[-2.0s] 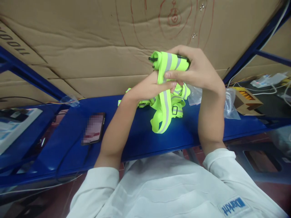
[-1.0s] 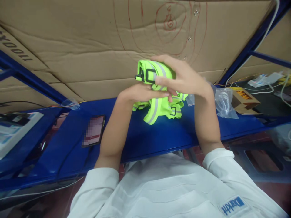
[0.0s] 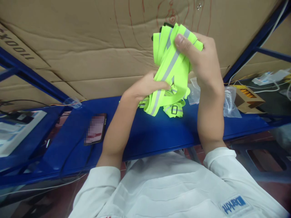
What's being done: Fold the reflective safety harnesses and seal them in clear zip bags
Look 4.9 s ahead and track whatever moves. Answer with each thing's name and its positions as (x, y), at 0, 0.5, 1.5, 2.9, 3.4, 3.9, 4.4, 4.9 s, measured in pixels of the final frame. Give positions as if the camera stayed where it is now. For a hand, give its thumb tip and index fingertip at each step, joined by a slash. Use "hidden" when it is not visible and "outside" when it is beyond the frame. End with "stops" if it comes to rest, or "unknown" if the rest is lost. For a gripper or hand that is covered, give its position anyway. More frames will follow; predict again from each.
neon yellow reflective harness: (174, 61) (172, 51) (172, 59) (170, 43) (156, 59) (154, 56) (154, 52) (155, 49)
left hand: (174, 88)/(171, 80) (185, 84)/(178, 81) (177, 93)/(175, 88) (182, 81)/(174, 66) (171, 91)/(159, 16) (150, 89)/(142, 32) (157, 70)/(149, 35) (150, 62)/(151, 37)
right hand: (173, 33)/(180, 55) (176, 30)/(178, 36) (179, 29)/(179, 48) (182, 11)/(173, 29) unknown

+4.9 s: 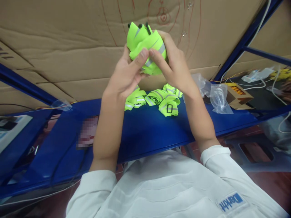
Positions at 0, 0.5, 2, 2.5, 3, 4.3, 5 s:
neon yellow reflective harness: (145, 47) (125, 36) (155, 66) (154, 70) (155, 83) (146, 53) (160, 70)
clear zip bag: (220, 99) hidden (158, 96) (154, 97) (157, 102) (158, 66) (168, 82)
left hand: (141, 60)/(142, 34) (128, 46)/(124, 29) (154, 75)/(154, 55) (160, 72)/(154, 60) (160, 86)/(159, 74) (143, 44)/(145, 38) (163, 70)/(158, 49)

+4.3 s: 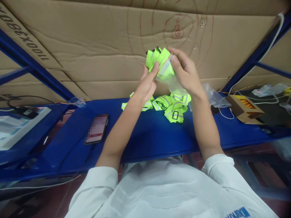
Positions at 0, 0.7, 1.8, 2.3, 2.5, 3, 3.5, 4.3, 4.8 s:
neon yellow reflective harness: (160, 64) (171, 79) (169, 79) (169, 95) (169, 92) (166, 86) (166, 87) (163, 97) (160, 92)
clear zip bag: (170, 76) (177, 90) (170, 93) (169, 95) (169, 89) (166, 77) (166, 77) (163, 85) (162, 80)
left hand: (158, 57)/(161, 50) (174, 79)/(171, 60) (167, 70)/(164, 67) (166, 68)/(163, 69) (169, 73)/(167, 66) (163, 81)/(161, 55) (164, 56)/(168, 59) unknown
right hand: (169, 57)/(163, 52) (171, 63)/(166, 64) (173, 55)/(166, 57) (167, 58)/(175, 78) (169, 53)/(170, 74) (170, 73)/(172, 58) (167, 63)/(178, 63) (184, 68)/(184, 68) (179, 75)/(187, 75)

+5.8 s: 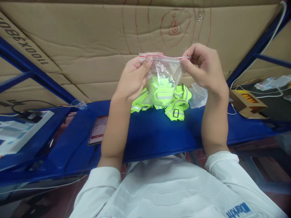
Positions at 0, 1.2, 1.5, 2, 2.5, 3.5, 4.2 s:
neon yellow reflective harness: (162, 91) (165, 97) (164, 97) (166, 98) (170, 97) (178, 100) (175, 104)
clear zip bag: (163, 79) (165, 88) (164, 88) (165, 92) (169, 92) (178, 93) (174, 99)
smartphone: (97, 130) (97, 130) (97, 130) (97, 130) (97, 130) (99, 130) (110, 136)
left hand: (155, 56)/(163, 60) (170, 67)/(172, 71) (169, 69)/(168, 76) (172, 77)/(169, 79) (172, 79)/(166, 79) (109, 117)/(97, 113) (121, 122)/(110, 116)
right hand: (175, 61)/(184, 65) (166, 74)/(173, 75) (167, 79)/(174, 78) (165, 82)/(174, 82) (166, 82)/(174, 81) (180, 81)/(184, 82) (174, 87)/(177, 87)

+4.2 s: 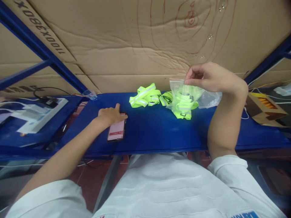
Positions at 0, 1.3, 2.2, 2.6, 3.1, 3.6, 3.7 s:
neon yellow reflective harness: (183, 101) (148, 97) (152, 103) stops
clear zip bag: (183, 96) (149, 91) (153, 101) stops
smartphone: (117, 127) (121, 133) stops
left hand: (128, 115)/(117, 108) (147, 76)/(144, 80) (148, 95)/(149, 96) (147, 92)/(146, 94) (150, 93)/(150, 96) (145, 93)/(146, 93) (144, 93)/(146, 93)
right hand: (184, 84)/(188, 84) (149, 80)/(157, 78) (167, 97)/(165, 96) (162, 95)/(165, 94) (159, 96)/(158, 96) (159, 95)/(161, 93) (161, 95)/(161, 93)

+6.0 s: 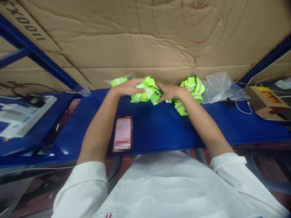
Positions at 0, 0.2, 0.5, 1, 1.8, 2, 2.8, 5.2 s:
neon yellow reflective harness: (147, 91) (146, 86) (149, 84) (172, 100) hidden hidden (167, 94) (184, 72)
left hand: (148, 93)/(148, 88) (149, 81)/(149, 72) (151, 80)/(151, 69) (158, 108)/(164, 98) unknown

